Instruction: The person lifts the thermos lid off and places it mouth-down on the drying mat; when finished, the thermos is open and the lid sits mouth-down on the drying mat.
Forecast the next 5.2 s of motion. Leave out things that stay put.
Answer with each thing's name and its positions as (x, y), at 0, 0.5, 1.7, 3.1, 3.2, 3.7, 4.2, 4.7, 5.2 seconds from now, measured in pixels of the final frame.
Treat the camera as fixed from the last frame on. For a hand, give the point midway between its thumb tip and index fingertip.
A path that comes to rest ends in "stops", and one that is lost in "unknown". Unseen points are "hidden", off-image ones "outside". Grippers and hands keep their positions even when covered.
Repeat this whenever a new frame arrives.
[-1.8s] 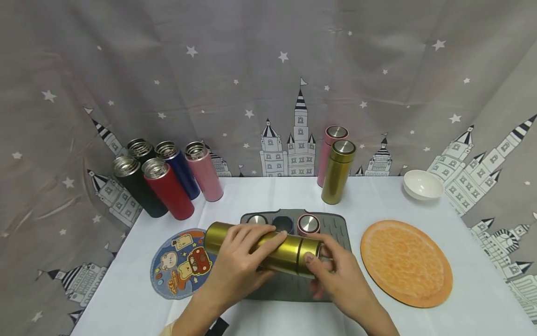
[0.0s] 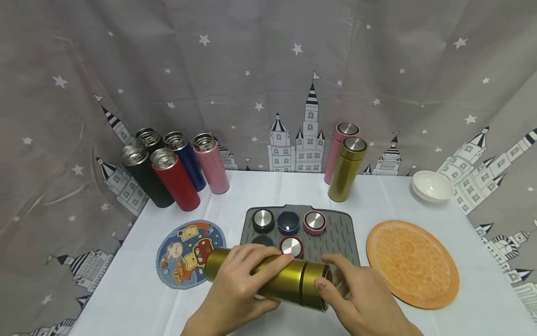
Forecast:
gold thermos body: (254, 273) (247, 274) (256, 278) (241, 262) (240, 259) (225, 240) (203, 217) (196, 202) (202, 185)
gold thermos lid: (315, 286) (302, 276) (309, 279) (330, 249) (328, 248) (319, 246) stops
left hand: (278, 276) (267, 272) (276, 276) (239, 259) (238, 257) (222, 241) (198, 211) (186, 193) (191, 178)
right hand: (301, 270) (285, 280) (298, 290) (315, 248) (314, 247) (307, 246) (308, 249) (322, 260) (338, 288)

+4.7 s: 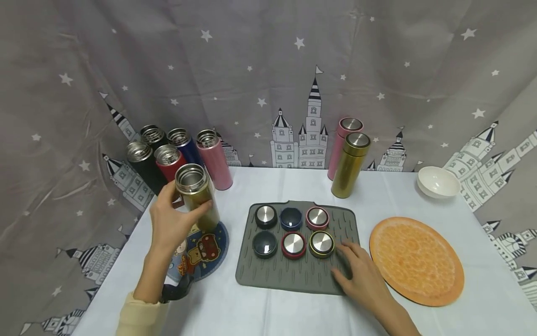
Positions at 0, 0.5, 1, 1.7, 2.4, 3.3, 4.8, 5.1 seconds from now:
gold thermos body: (198, 198) (205, 181) stops
left hand: (189, 190) (194, 174) (198, 171) (195, 173) (200, 185) (260, 178) (339, 157) (345, 161)
right hand: (324, 257) (340, 284) (338, 286) (338, 285) (338, 284) stops

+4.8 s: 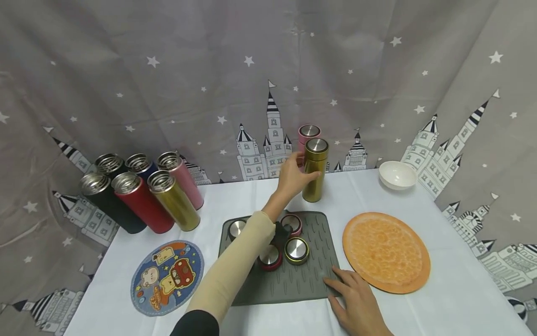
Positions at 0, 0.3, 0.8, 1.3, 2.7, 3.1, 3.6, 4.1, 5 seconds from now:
gold thermos body: (314, 179) (316, 181) (318, 182) (293, 185) (258, 237) (251, 248) (233, 271) (234, 267) (228, 272)
gold thermos lid: (316, 149) (321, 154) (329, 172) (328, 187) (308, 242) (301, 255) (269, 279) (284, 278) (271, 276)
left hand: (302, 162) (309, 166) (318, 180) (307, 187) (283, 239) (278, 253) (257, 274) (262, 270) (255, 273)
right hand: (317, 287) (318, 287) (317, 288) (314, 287) (289, 235) (282, 254) (255, 290) (266, 262) (256, 262)

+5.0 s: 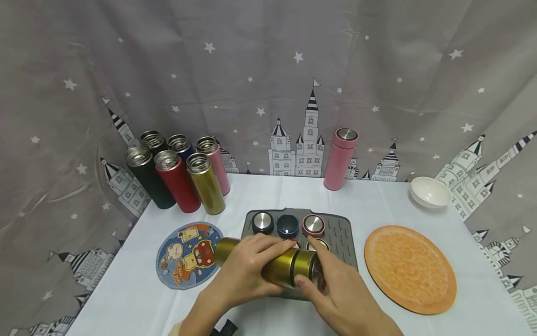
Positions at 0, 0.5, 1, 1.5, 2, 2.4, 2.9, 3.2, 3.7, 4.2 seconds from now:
gold thermos body: (256, 260) (249, 263) (253, 264) (248, 239) (237, 237) (230, 230) (231, 230) (231, 216) (239, 183) (241, 173)
gold thermos lid: (305, 270) (297, 268) (308, 269) (333, 236) (338, 226) (335, 222) (338, 225) stops
left hand: (284, 265) (275, 263) (268, 263) (247, 238) (239, 233) (231, 230) (229, 227) (229, 211) (231, 175) (232, 162)
right hand: (289, 254) (277, 268) (291, 274) (320, 236) (324, 225) (322, 221) (327, 223) (326, 224) (332, 228) (334, 261)

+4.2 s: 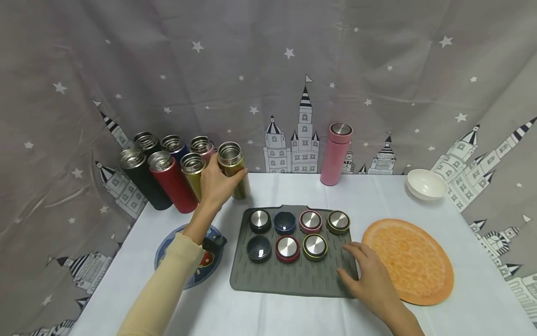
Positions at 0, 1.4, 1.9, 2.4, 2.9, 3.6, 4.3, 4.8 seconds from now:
pink thermos lid: (340, 133) (340, 133) (340, 133) (340, 133) (340, 133) (340, 133) (340, 135) (338, 143)
left hand: (226, 162) (224, 152) (225, 162) (240, 177) (295, 156) (319, 143) (330, 146) (328, 151)
right hand: (330, 257) (327, 280) stops

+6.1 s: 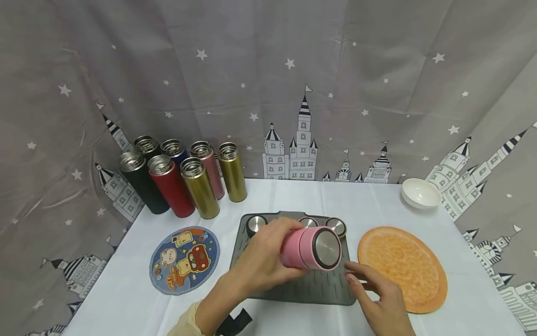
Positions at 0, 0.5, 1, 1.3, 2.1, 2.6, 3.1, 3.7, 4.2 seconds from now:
pink thermos body: (287, 247) (258, 274) (255, 292) (256, 302) (252, 290) (248, 297) (252, 294) (251, 298) (256, 280)
pink thermos lid: (321, 248) (313, 282) (309, 296) (303, 304) (306, 296) (294, 294) (304, 296) (305, 292) (338, 268)
left hand: (298, 249) (289, 277) (285, 292) (283, 304) (281, 291) (276, 296) (278, 294) (273, 293) (258, 276)
right hand: (334, 269) (302, 272) (292, 289) (281, 298) (291, 286) (276, 298) (284, 288) (286, 290) (322, 267)

